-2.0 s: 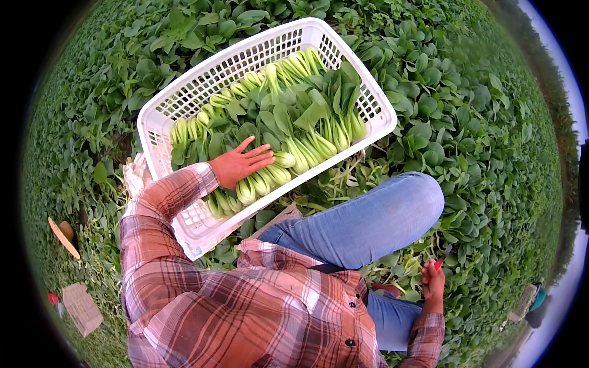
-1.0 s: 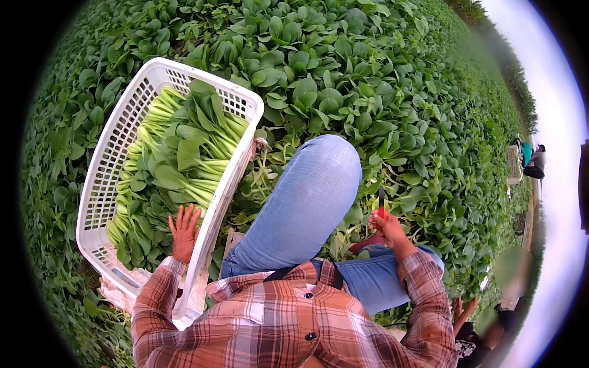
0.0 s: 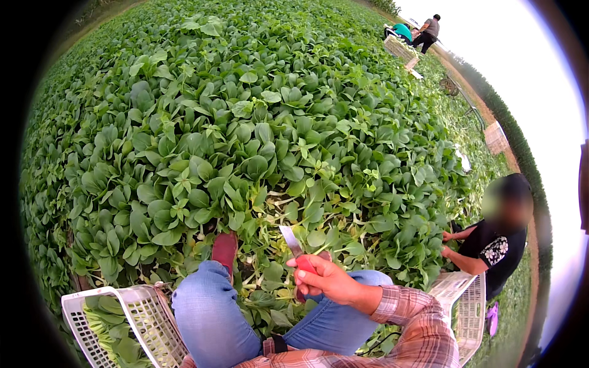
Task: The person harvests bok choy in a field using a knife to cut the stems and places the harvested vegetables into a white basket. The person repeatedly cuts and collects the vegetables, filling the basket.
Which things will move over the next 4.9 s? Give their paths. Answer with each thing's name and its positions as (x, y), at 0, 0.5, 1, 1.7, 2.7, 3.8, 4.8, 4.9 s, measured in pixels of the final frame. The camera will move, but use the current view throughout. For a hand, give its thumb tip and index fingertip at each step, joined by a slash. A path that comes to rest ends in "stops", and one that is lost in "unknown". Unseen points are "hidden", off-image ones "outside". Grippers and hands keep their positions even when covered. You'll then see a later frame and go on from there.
red-handled knife: (299, 255) (307, 231) (298, 211) (314, 209) (320, 208) (340, 212) (342, 206) (342, 204)
left hand: (209, 297)/(211, 295) (244, 213)/(246, 213) (229, 248)/(231, 249) (185, 267)/(188, 267) (308, 178)/(316, 174) (320, 186)/(327, 181) (329, 184)/(331, 182) (328, 183)/(329, 182)
right hand: (299, 272)/(289, 264) (309, 239)/(297, 238) (304, 216)/(297, 217) (314, 213)/(314, 213) (321, 213)/(320, 211) (338, 212)/(338, 211) stops

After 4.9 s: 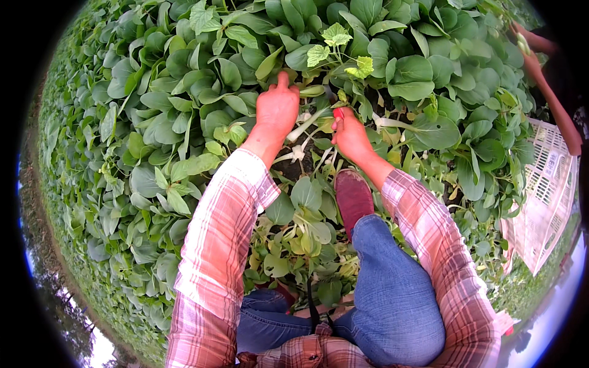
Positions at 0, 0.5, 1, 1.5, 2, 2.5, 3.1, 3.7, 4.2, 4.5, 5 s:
red-handled knife: (336, 109) (333, 108) (330, 107) (336, 140) (313, 133) (305, 122) (286, 81) (281, 80) (275, 87) (276, 87) (293, 92)
bunch of bok choy: (302, 91) (300, 92) (294, 98) (302, 144) (296, 168) (267, 126) (239, 87) (239, 85) (232, 82) (234, 84) (224, 89)
left hand: (287, 100)/(288, 96) (288, 100)/(287, 95) (283, 108)/(283, 100) (280, 157)/(289, 143) (296, 190)/(290, 160) (248, 84)/(252, 81) (225, 90)/(232, 80) (225, 89)/(234, 76) (221, 94)/(227, 71) (222, 98)/(230, 75) (218, 109)/(222, 84)
right hand: (337, 120)/(335, 114) (332, 116)/(330, 115) (331, 114)/(327, 116) (335, 126)/(327, 132) (312, 145)/(305, 149) (307, 128)/(303, 116) (289, 90)/(287, 73) (281, 83)/(279, 68) (280, 95)/(276, 79) (282, 94)/(273, 77) (278, 103)/(287, 93)

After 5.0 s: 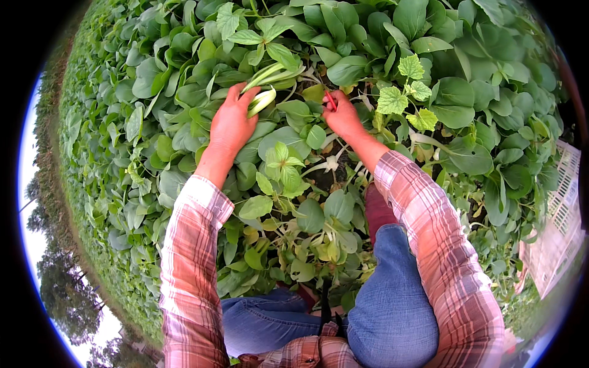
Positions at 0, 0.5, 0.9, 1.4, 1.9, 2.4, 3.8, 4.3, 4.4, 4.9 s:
red-handled knife: (329, 98) (313, 88) (321, 83) (340, 103) (308, 148) (343, 115) (330, 150) (327, 141) (323, 151) (316, 134)
bunch of bok choy: (260, 94) (262, 98) (265, 110) (265, 152) (284, 199) (267, 210) (300, 187) (306, 206) (316, 217) (283, 162)
left hand: (253, 114)/(257, 88) (256, 120)/(260, 92) (252, 136)/(263, 111) (266, 176)/(253, 142) (311, 211)/(305, 182) (288, 232)/(293, 177) (287, 198)/(301, 167) (291, 217)/(303, 187) (299, 227)/(312, 198) (261, 170)/(269, 152)
right hand: (314, 109)/(324, 99) (294, 71)/(292, 77) (300, 75)/(303, 68) (302, 149)/(311, 107) (305, 179)/(297, 145) (342, 128)/(332, 120) (339, 158)/(335, 150) (331, 146)/(329, 142) (327, 158)/(326, 151) (322, 144)/(318, 139)

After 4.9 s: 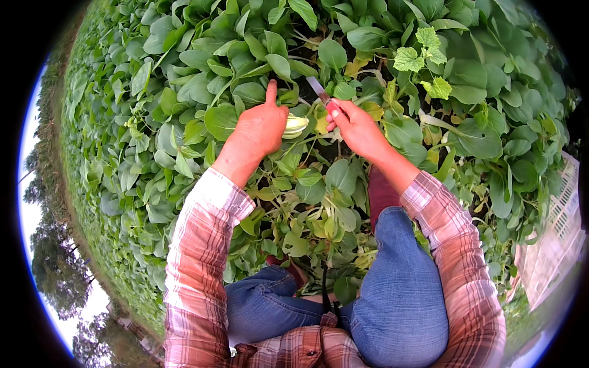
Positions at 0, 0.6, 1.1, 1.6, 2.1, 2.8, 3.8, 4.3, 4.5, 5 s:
red-handled knife: (328, 101) (315, 108) (312, 110) (306, 107) (307, 109) (300, 112) (309, 147) (293, 148) (303, 141) (342, 103)
bunch of bok choy: (290, 126) (267, 121) (266, 120) (266, 131) (270, 147) (247, 185) (280, 202) (292, 212) (300, 215) (310, 260)
left hand: (267, 131)/(277, 115) (253, 133)/(264, 109) (254, 129)/(266, 108) (255, 142)/(263, 116) (256, 154)/(266, 126) (258, 190)/(238, 162) (288, 228)/(274, 188) (302, 236)/(290, 186) (303, 226)/(295, 188) (310, 261)/(327, 220)
right hand: (333, 111)/(328, 107) (316, 113)/(315, 116) (311, 109)/(309, 117) (308, 110)/(312, 109) (303, 97)/(299, 113) (292, 121)/(291, 124) (300, 178)/(297, 168) (286, 170)/(283, 172) (294, 161)/(291, 168) (342, 111)/(342, 95)

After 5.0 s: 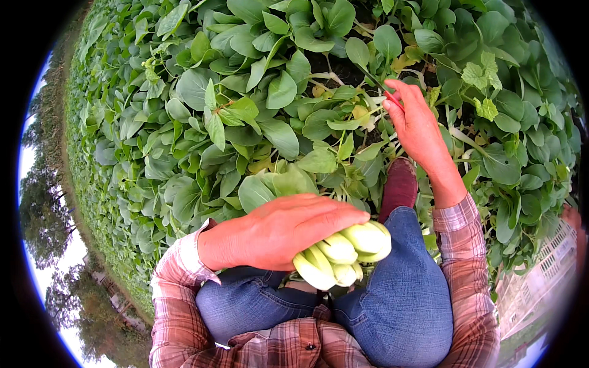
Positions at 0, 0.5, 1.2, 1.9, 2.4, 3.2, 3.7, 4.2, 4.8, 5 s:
red-handled knife: (387, 94) (377, 138) (342, 132) (335, 135) (339, 141) (329, 132) (334, 82) (327, 123) (316, 87) (314, 86)
bunch of bok choy: (336, 248) (336, 210) (325, 160) (303, 166) (302, 166) (308, 169) (332, 164) (273, 104) (263, 106) (263, 106)
left hand: (332, 249)/(364, 208) (321, 211)/(339, 192) (303, 168)/(323, 143) (285, 177)/(298, 150) (286, 177)/(298, 152) (312, 187)/(304, 132) (308, 167)/(332, 133) (249, 107)/(264, 87) (243, 116)/(258, 91) (243, 116)/(258, 90)
right hand: (386, 101)/(388, 86) (378, 136)/(375, 135) (345, 133)/(344, 132) (340, 138)/(342, 136) (344, 145)/(345, 139) (322, 164)/(319, 154) (332, 91)/(331, 89) (332, 133)/(328, 133) (321, 92)/(319, 86) (319, 92)/(317, 87)

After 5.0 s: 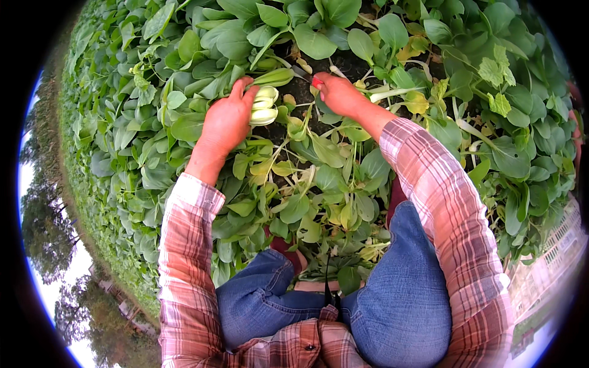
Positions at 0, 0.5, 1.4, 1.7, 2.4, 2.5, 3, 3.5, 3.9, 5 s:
red-handled knife: (313, 81) (326, 93) (325, 98) (300, 69) (298, 72) (297, 72) (291, 73) (301, 77) (327, 84) (322, 109)
bunch of bok choy: (260, 105) (266, 127) (298, 143) (258, 95) (245, 101) (241, 101) (242, 104) (243, 127) (249, 147) (272, 149)
left hand: (240, 117)/(254, 89) (244, 133)/(259, 106) (280, 159)/(299, 113) (236, 111)/(252, 76) (228, 115)/(234, 84) (227, 115)/(232, 85) (229, 120)/(234, 89) (224, 135)/(234, 106) (234, 149)/(245, 122) (297, 192)/(240, 111)
right hand: (319, 86)/(316, 81) (321, 88)/(316, 95) (327, 105)/(325, 95) (312, 80)/(307, 72) (295, 74)/(300, 73) (294, 74)/(299, 74) (292, 79)/(293, 74) (297, 84)/(302, 80) (321, 71)/(312, 80) (310, 147)/(305, 130)

